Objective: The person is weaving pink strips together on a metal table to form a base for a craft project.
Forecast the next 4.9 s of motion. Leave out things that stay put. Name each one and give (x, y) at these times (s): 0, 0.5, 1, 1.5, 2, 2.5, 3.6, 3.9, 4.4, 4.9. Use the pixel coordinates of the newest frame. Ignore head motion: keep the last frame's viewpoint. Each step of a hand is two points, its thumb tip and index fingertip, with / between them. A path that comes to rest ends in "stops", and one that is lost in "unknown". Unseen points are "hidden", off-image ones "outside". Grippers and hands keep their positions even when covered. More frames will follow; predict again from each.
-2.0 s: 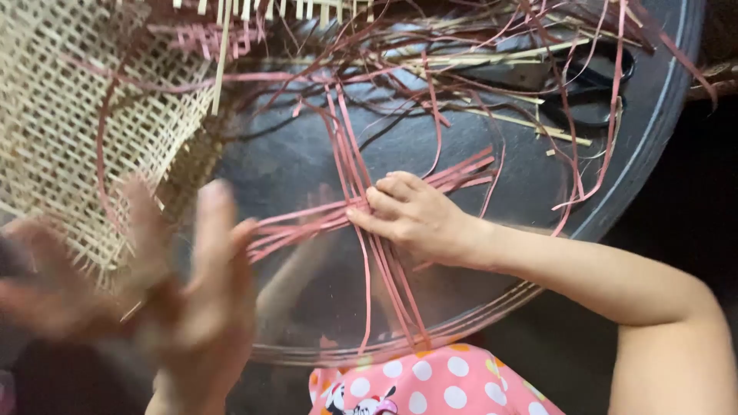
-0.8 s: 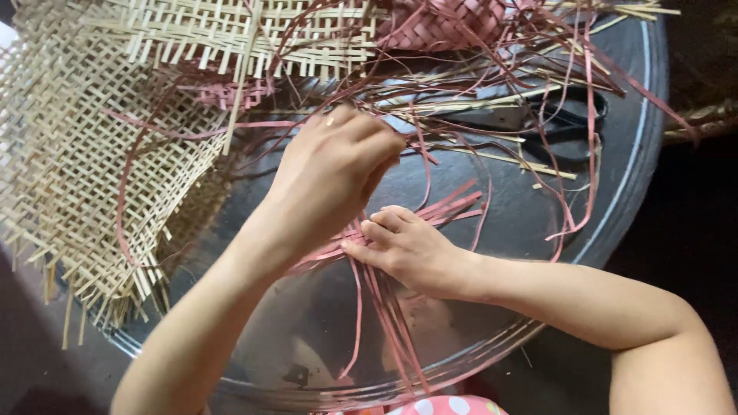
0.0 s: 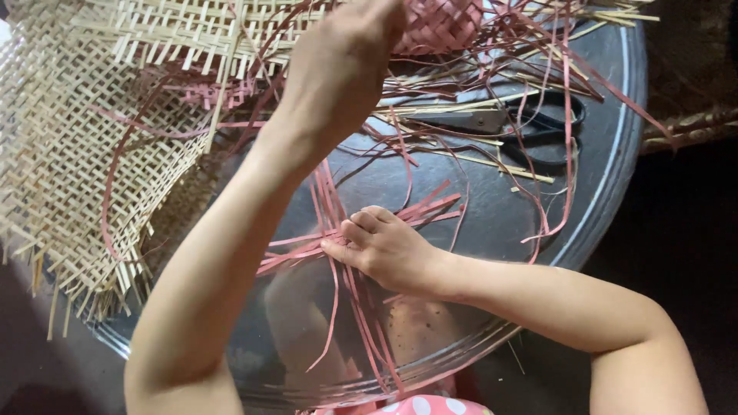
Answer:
long pink strip: (409, 14) (267, 211) (300, 192) (297, 165) (300, 178) (317, 173) (291, 217) (295, 208) (311, 185) (296, 195)
left hand: (379, 34)/(386, 34) (245, 225)/(259, 210) (287, 210)/(297, 200) (298, 184)/(302, 170) (303, 187)/(304, 167) (310, 196)/(326, 172) (314, 236)/(315, 211) (301, 205)/(327, 220) (311, 194)/(320, 187) (296, 203)/(301, 193)
right hand: (353, 249)/(325, 244) (342, 250)/(316, 242) stops

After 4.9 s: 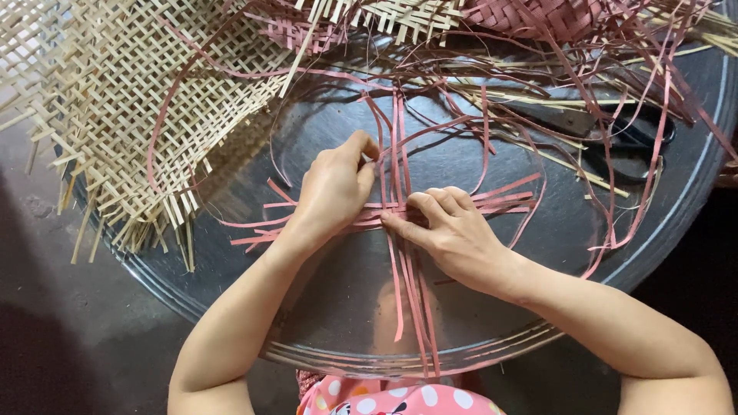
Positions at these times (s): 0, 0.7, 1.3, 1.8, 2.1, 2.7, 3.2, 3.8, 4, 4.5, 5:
long pink strip: (371, 159) (359, 151) (370, 159) (359, 182) (347, 189) (369, 181) (370, 180) (382, 188) (358, 188) (385, 191) (386, 194)
left hand: (371, 168)/(376, 158) (358, 160)/(366, 141) (367, 165)/(373, 155) (358, 183)/(356, 187) (340, 184)/(342, 196) (374, 186)/(376, 184) (363, 193)/(368, 183) (383, 196)/(379, 196) (350, 194)/(348, 195) (374, 198)/(377, 184) (377, 198)/(379, 196)

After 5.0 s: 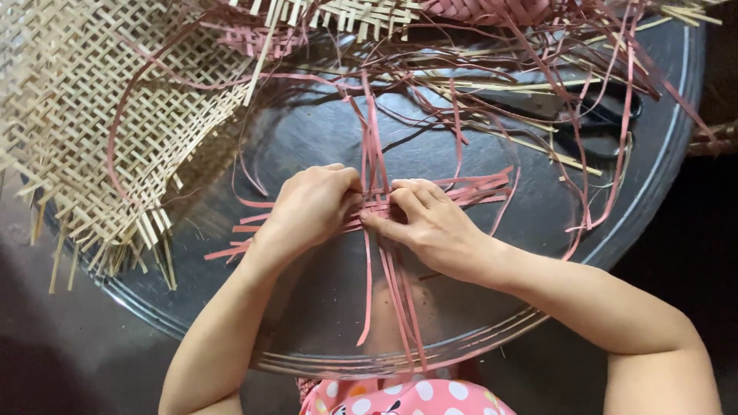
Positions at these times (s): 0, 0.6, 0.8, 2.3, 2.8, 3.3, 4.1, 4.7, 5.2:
left hand: (354, 199)/(356, 196) (358, 199)/(355, 198) (363, 201)/(355, 199) (362, 227)/(368, 208) (361, 225)/(366, 219) (364, 219)/(368, 217) (364, 218)/(367, 210) stops
right hand: (387, 230)/(365, 219) (391, 228)/(362, 217) (391, 228)/(361, 216) (388, 223)/(365, 220) (396, 222)/(372, 217) (397, 222)/(374, 219) (393, 215)/(382, 205) (391, 212)/(385, 197) (395, 215)/(390, 206)

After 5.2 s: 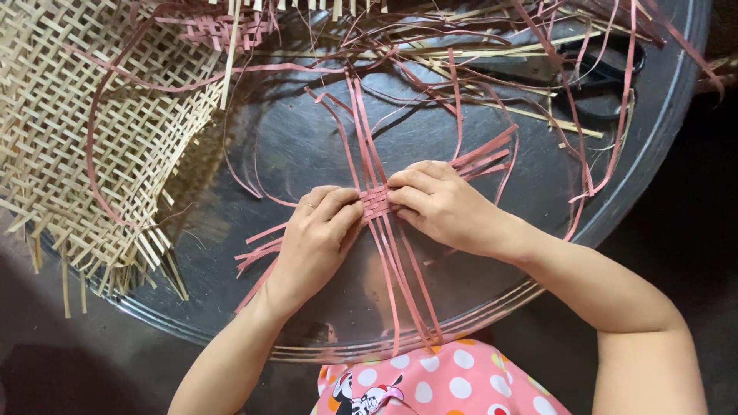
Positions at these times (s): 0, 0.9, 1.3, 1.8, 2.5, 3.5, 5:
pink woven strip base: (376, 201) (376, 201) (376, 201) (376, 202) (373, 204) (400, 216) (389, 206)
left hand: (364, 214)/(365, 206) (364, 213)/(367, 207) (365, 213)/(368, 207) (366, 214)/(369, 207) (364, 214)/(367, 200) (437, 125)/(433, 125) (59, 59)/(72, 108)
right hand: (395, 205)/(389, 197) (395, 220)/(384, 222) (398, 218)/(381, 215) (383, 210)/(371, 199) (385, 219)/(363, 209) (389, 210)/(370, 216) (390, 213)/(365, 208)

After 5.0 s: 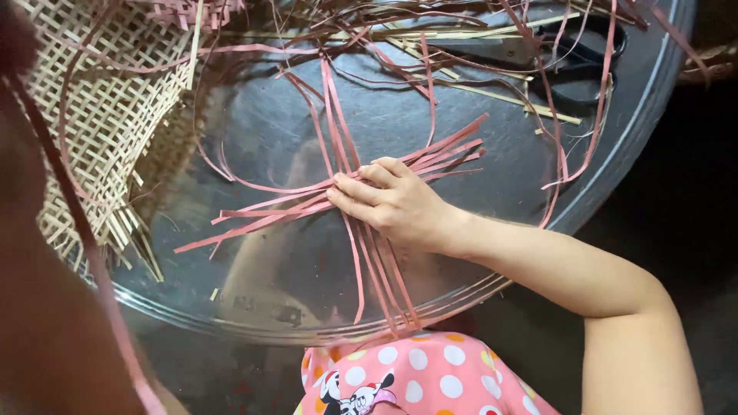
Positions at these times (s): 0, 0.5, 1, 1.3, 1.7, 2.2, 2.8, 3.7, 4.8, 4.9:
long pink strip: (69, 202) (176, 166) (144, 166) (142, 163) (173, 158) (215, 193) (214, 186) (234, 188) stops
left hand: (1, 34)/(19, 84) (170, 169)/(180, 179) (136, 176)/(154, 193) (134, 171)/(148, 178) (164, 158)/(183, 167) (226, 164)/(212, 159) (274, 133)/(273, 127) (288, 156)/(296, 148) (311, 146)/(333, 125) (310, 147)/(328, 127)

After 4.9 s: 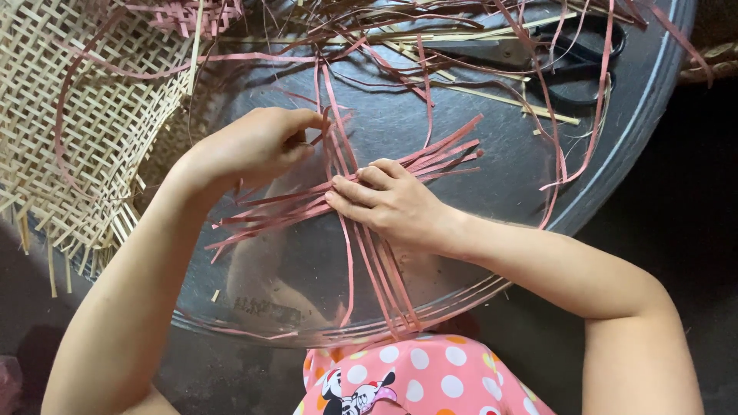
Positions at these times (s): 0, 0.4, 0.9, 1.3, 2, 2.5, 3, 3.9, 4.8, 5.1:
long pink strip: (239, 187) (236, 203) (242, 208) (249, 189) (236, 220) (222, 221) (243, 221) (210, 212) (237, 213) (246, 202)
left hand: (308, 148)/(326, 129) (294, 158)/(310, 139) (279, 147)/(296, 139) (291, 135)/(303, 131) (297, 150)/(304, 150) (289, 156)/(307, 148) (303, 152)/(324, 150) (253, 188)/(292, 143) (311, 180)/(314, 176) (280, 196)/(279, 185)

